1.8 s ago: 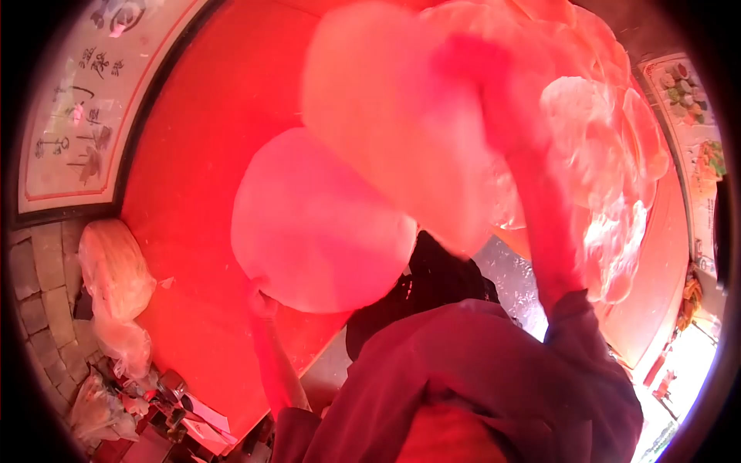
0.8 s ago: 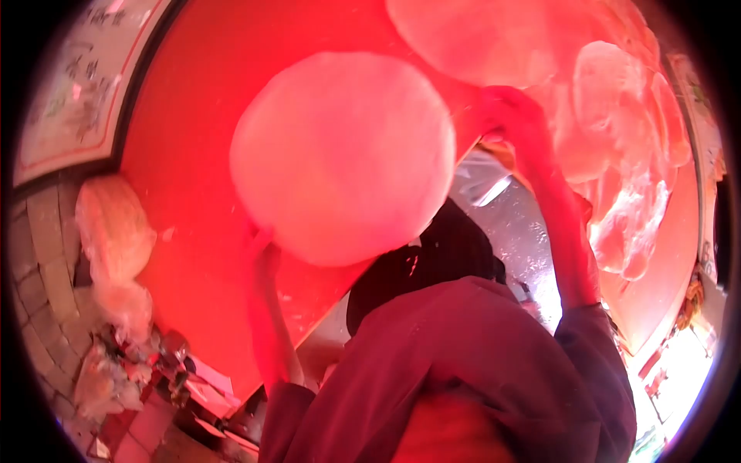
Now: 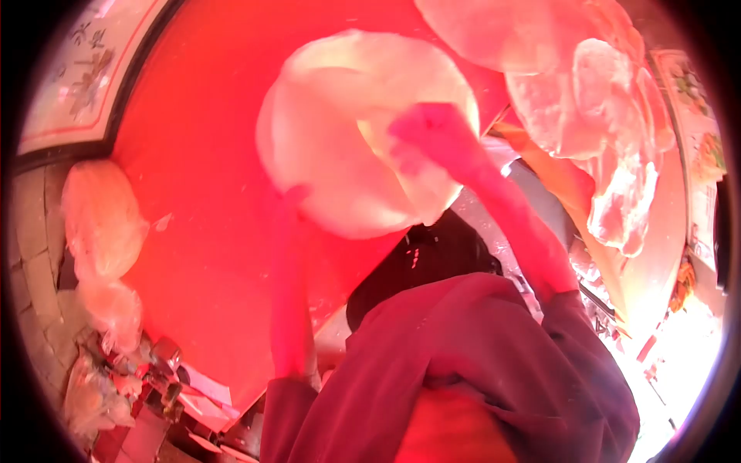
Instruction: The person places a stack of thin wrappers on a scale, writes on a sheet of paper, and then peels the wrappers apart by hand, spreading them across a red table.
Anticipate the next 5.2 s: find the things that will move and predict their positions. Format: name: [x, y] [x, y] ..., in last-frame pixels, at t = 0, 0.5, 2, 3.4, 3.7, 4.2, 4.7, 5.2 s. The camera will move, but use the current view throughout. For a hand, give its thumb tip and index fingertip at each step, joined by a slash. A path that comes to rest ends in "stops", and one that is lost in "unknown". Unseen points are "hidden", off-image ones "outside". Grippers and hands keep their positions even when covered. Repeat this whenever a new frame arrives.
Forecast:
thin round wrapper: [370, 127] [504, 50] [488, 53] stops
thin round wrapper: hidden [356, 137] [355, 138] outside stops
thin round wrapper: hidden hidden hidden [356, 131] [363, 115] [360, 122] stops
left hand: [310, 183]/[294, 160] [286, 200]/[279, 174] [313, 192]/[300, 174] [278, 210]/[284, 185] [327, 170]/[306, 135] [314, 179]/[310, 164] [317, 173]/[292, 153] [325, 169]/[300, 149]
right hand: [398, 130]/[396, 138] [608, 20]/[594, 12] [352, 172]/[344, 156] [541, 28]/[529, 22] [361, 173]/[346, 134] [361, 169]/[364, 159] [363, 179]/[358, 175] [355, 183]/[348, 159]

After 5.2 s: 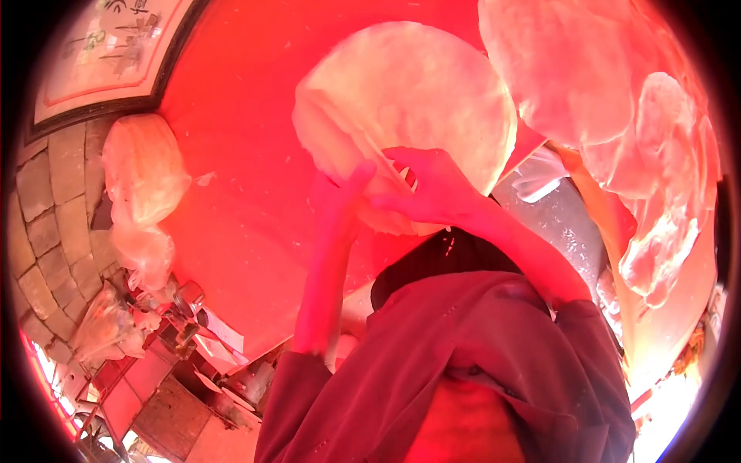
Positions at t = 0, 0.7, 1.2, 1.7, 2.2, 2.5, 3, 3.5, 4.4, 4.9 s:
thin round wrapper: [405, 122] [632, 85] hidden hidden hidden hidden hidden hidden hidden hidden
thin round wrapper: hidden [398, 129] [398, 129] [398, 129] [399, 118] [400, 119] [405, 124] [404, 121] [604, 56] [623, 16]
left hand: [365, 165]/[345, 138] [333, 187]/[332, 166] [331, 192]/[333, 170] [323, 196]/[326, 177] [372, 181]/[350, 137] [352, 182]/[340, 156] [346, 182]/[339, 156] [360, 183]/[347, 151] [339, 192]/[335, 167] [340, 192]/[336, 166]
right hand: [392, 185]/[390, 157] [696, 165]/[685, 141] unknown

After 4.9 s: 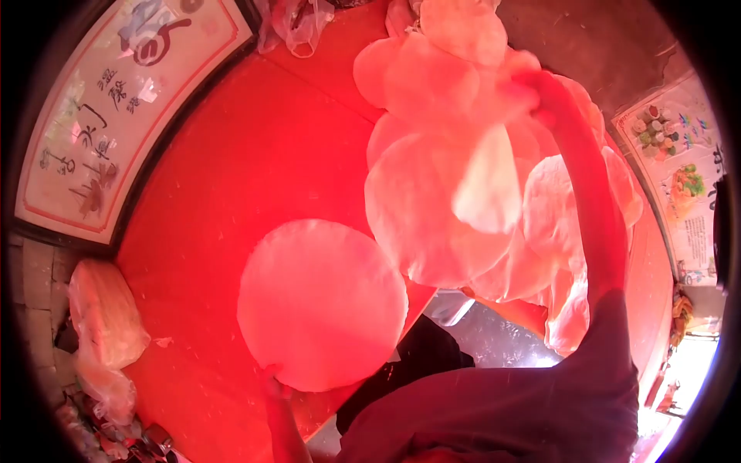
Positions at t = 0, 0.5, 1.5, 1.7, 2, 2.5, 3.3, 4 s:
thin round wrapper: [486, 150] [412, 22] hidden hidden hidden [367, 76] [367, 76] hidden
thin round wrapper: [322, 304] [322, 304] [316, 307] [315, 312] [314, 307] [420, 218] [302, 95] [302, 95]
right hand: [528, 71]/[520, 70] [457, 88]/[454, 89] [312, 356]/[311, 344] [310, 354]/[315, 347] [303, 355]/[308, 352] [506, 139]/[483, 132] [336, 218]/[319, 214] [312, 352]/[324, 354]

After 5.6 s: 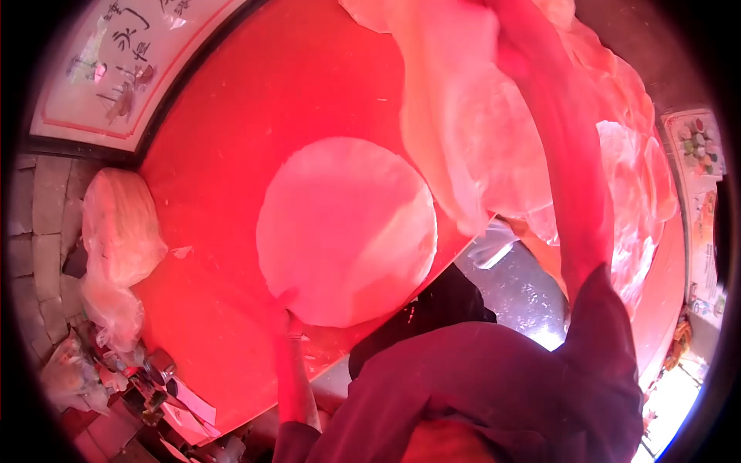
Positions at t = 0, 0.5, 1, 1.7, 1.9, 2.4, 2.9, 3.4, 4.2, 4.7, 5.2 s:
thin round wrapper: [446, 93] [414, 46] [414, 46] [414, 46] [414, 46] [414, 46] [414, 46] [414, 46] [414, 46] hidden hidden
thin round wrapper: [345, 231] [345, 231] [346, 229] [345, 229] [345, 229] [346, 228] [497, 61] outside hidden hidden [309, 58]
thin round wrapper: hidden hidden hidden hidden hidden hidden [341, 231] [341, 231] [343, 231] [362, 203] [397, 131]
left hand: [293, 292]/[286, 272] [301, 311]/[296, 287] [319, 287]/[307, 266] [316, 288]/[300, 270] [315, 289]/[303, 272] [307, 303]/[300, 288] [306, 303]/[304, 286] [301, 308]/[300, 288] [316, 286]/[303, 271] [301, 311]/[296, 292] [293, 320]/[287, 299]
right hand: outside [489, 94]/[479, 89] [349, 272]/[344, 256] [339, 277]/[335, 251] [333, 279]/[328, 260] [365, 236]/[363, 229] [542, 21]/[526, 12] outside [332, 267]/[325, 248] [375, 186]/[362, 181] outside

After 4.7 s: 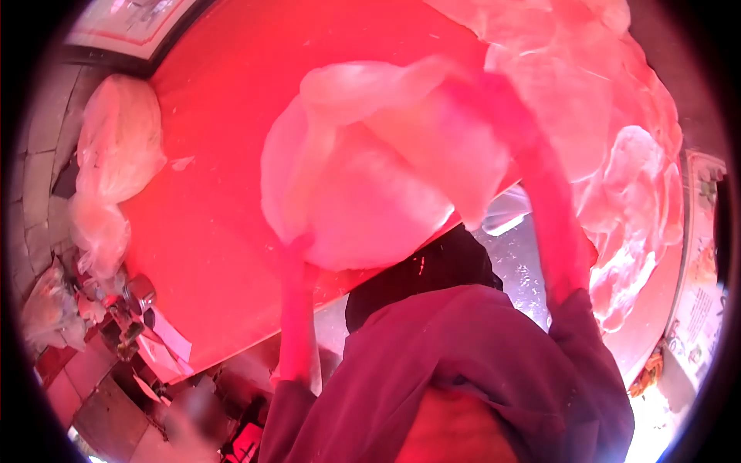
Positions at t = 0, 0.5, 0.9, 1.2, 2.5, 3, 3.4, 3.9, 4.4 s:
thin round wrapper: [405, 122] [500, 30] [513, 83] [513, 83] [513, 83] hidden hidden hidden hidden
thin round wrapper: hidden [353, 176] [353, 176] [352, 178] [521, 144] [496, 132] [471, 147] stops
thin round wrapper: hidden hidden hidden hidden [316, 206] [316, 206] [316, 206] [307, 216] [305, 37]
left hand: [309, 234]/[305, 214] [295, 245]/[292, 222] [296, 244]/[290, 221] [304, 239]/[292, 214] [253, 257]/[256, 242] [250, 258]/[254, 245] [249, 259]/[254, 247] [248, 262]/[250, 250] [255, 258]/[250, 240]

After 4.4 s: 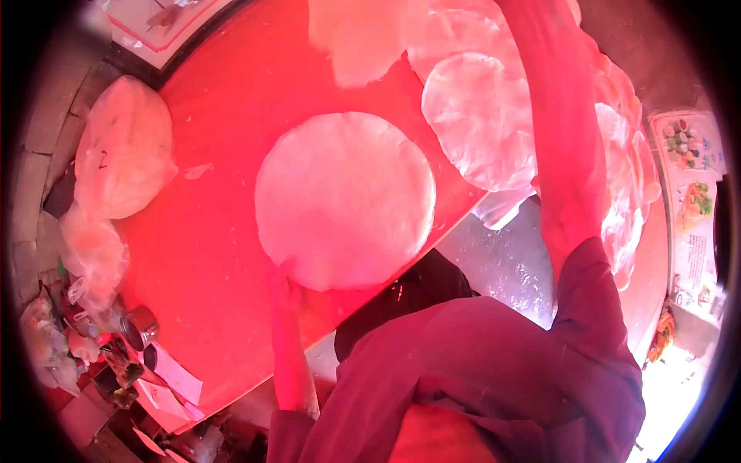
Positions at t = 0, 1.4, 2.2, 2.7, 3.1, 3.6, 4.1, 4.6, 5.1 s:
thin round wrapper: [365, 35] [420, 86] hidden hidden hidden hidden hidden hidden hidden
thin round wrapper: hidden [335, 195] [321, 203] [321, 203] [323, 204] [370, 118] [412, 9] [346, 18] [346, 18]
left hand: [290, 258]/[280, 243] [306, 244]/[295, 222] [303, 240]/[294, 224] [301, 247]/[294, 233] [297, 249]/[290, 234] [274, 269]/[269, 251] [272, 277]/[266, 261] [281, 267]/[274, 244] [284, 257]/[270, 240]
right hand: outside [383, 192]/[376, 167] [334, 248]/[332, 241] [340, 234]/[340, 234] [339, 220]/[341, 218] [482, 84]/[466, 85] outside [344, 167]/[338, 157] [317, 230]/[311, 209]

